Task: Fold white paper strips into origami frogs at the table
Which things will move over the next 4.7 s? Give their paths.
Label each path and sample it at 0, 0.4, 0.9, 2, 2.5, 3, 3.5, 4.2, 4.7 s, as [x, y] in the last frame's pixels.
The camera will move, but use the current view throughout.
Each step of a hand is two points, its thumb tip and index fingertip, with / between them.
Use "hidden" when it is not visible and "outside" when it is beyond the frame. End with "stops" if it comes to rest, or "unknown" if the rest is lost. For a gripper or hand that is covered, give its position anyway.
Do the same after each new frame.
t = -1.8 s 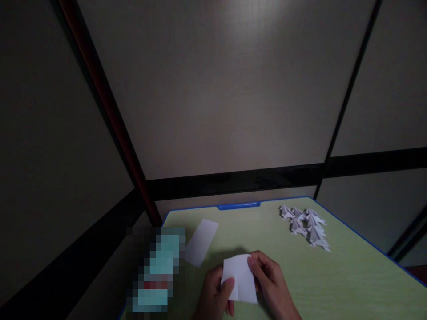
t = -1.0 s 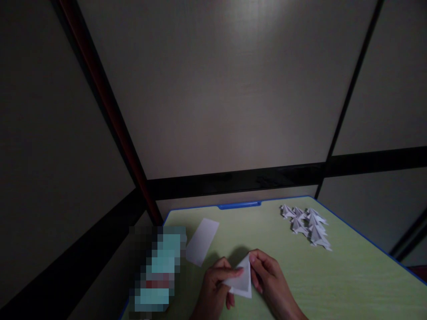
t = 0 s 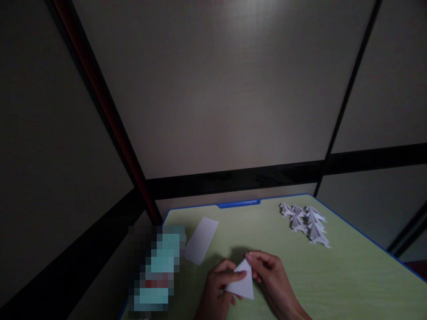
white creased origami paper strip: [242, 281] [244, 283] [247, 286] [245, 288] [244, 290] [241, 290] [243, 288] [240, 275] [240, 276]
left hand: [238, 287]/[250, 278] [239, 291]/[250, 277] [245, 292]/[256, 290] [247, 285]/[254, 289] [246, 286]/[255, 290] [242, 285]/[252, 295] [247, 281]/[255, 302] [237, 268]/[236, 284] [238, 269]/[237, 286]
right hand: [246, 256]/[245, 264] [247, 255]/[247, 267] [249, 257]/[250, 269] [243, 259]/[246, 271] [242, 258]/[242, 275] [243, 268]/[236, 270] [246, 276]/[248, 281] [245, 256]/[248, 275] [246, 256]/[249, 276]

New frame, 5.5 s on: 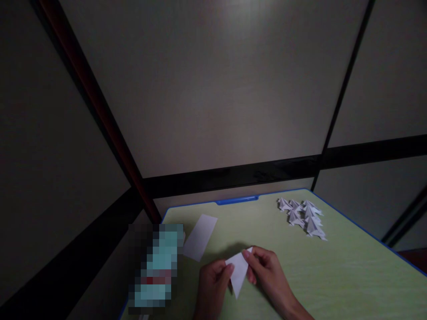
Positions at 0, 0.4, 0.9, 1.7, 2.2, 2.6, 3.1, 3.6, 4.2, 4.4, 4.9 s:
white creased origami paper strip: [238, 270] [238, 270] [238, 272] [242, 276] [246, 279] [244, 276] [246, 277] [238, 265] [229, 255] [231, 253] [244, 282]
left hand: [235, 264]/[235, 281] [234, 262]/[234, 280] [234, 263]/[233, 280] [236, 264]/[238, 277] [238, 267]/[240, 282] [238, 268]/[238, 283] [239, 267]/[236, 285] [230, 261]/[230, 281] [223, 254]/[223, 271] [228, 258]/[226, 273] [235, 278]/[232, 282]
right hand: [242, 252]/[246, 271] [241, 253]/[246, 270] [241, 253]/[247, 273] [245, 251]/[248, 274] [244, 253]/[249, 271] [244, 252]/[246, 271] [243, 254]/[249, 279] [236, 261]/[241, 291] [235, 263]/[248, 285] [240, 259]/[247, 279] [244, 263]/[254, 274]

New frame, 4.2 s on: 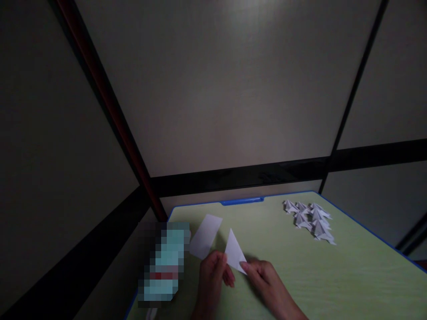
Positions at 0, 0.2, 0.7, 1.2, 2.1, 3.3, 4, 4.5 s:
white creased origami paper strip: [235, 254] [237, 253] [251, 282] [246, 300] [243, 283] [231, 289] [234, 293] [235, 297]
left hand: [229, 253]/[229, 270] [234, 257]/[232, 273] [241, 277]/[238, 281] [245, 280]/[242, 294] [219, 259]/[223, 266] [228, 253]/[223, 272] [230, 252]/[224, 270] [235, 257]/[228, 274]
right hand: [241, 263]/[254, 285] [246, 259]/[253, 279] [250, 263]/[260, 275] [245, 272]/[256, 288] [250, 268]/[258, 275] [236, 297]/[253, 311] [243, 279]/[239, 281] [235, 298]/[228, 300]

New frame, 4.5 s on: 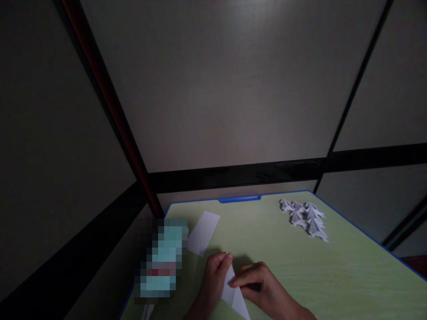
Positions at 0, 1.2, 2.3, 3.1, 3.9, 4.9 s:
white creased origami paper strip: [234, 292] [243, 275] [243, 275] [239, 264] [241, 261] [238, 261]
left hand: [234, 253]/[227, 270] [237, 263]/[241, 263] [239, 260]/[243, 259] [233, 256]/[237, 257] [237, 259]/[240, 266] [235, 256]/[232, 278]
right hand: [233, 293]/[227, 294] [243, 263]/[250, 277] [240, 262]/[245, 276] [240, 259]/[243, 267] [243, 256]/[245, 267] [241, 257]/[249, 277]

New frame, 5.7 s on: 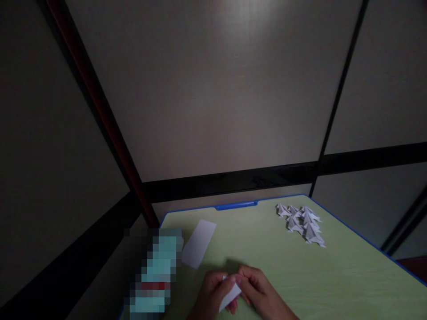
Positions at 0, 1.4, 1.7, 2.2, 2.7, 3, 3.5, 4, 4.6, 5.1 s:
white creased origami paper strip: [231, 294] [235, 288] [237, 282] [234, 290] [225, 285] [227, 282] [231, 282] [236, 291] [240, 280] [234, 282]
left hand: [235, 276]/[238, 303] [229, 269]/[233, 295] [230, 273]/[239, 274] [237, 280]/[237, 282] [231, 268]/[229, 284] [226, 266]/[226, 277] [229, 266]/[230, 280] [233, 271]/[239, 278] [234, 282]/[238, 270] [233, 274]/[235, 285]
right hand: [237, 272]/[244, 296] [241, 263]/[252, 293] [242, 260]/[250, 292] [239, 264]/[247, 293] [234, 278]/[239, 292] [238, 273]/[241, 290] [239, 272]/[242, 294] [238, 289]/[235, 271] [243, 263]/[246, 276] [243, 265]/[250, 275]

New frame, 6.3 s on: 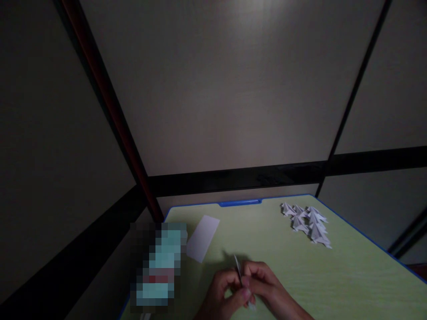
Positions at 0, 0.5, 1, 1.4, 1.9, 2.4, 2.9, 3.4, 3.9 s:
white creased origami paper strip: [243, 282] [245, 287] [244, 271] [237, 262] [236, 267] [233, 267] [246, 272] [240, 258] [240, 258]
left hand: [247, 290]/[246, 297] [246, 287]/[247, 295] [241, 282]/[238, 287] [215, 251]/[214, 262] [218, 252]/[212, 253] [217, 253]/[212, 251] [234, 268]/[227, 262] [235, 267]/[238, 270] [227, 259]/[224, 247]
right hand: [243, 278]/[249, 291] [246, 283]/[251, 283] [249, 261]/[247, 266] [255, 251]/[251, 251] [244, 270]/[251, 260] [244, 270]/[244, 264] [244, 263]/[253, 267] [242, 273]/[236, 269] [242, 270]/[235, 265]

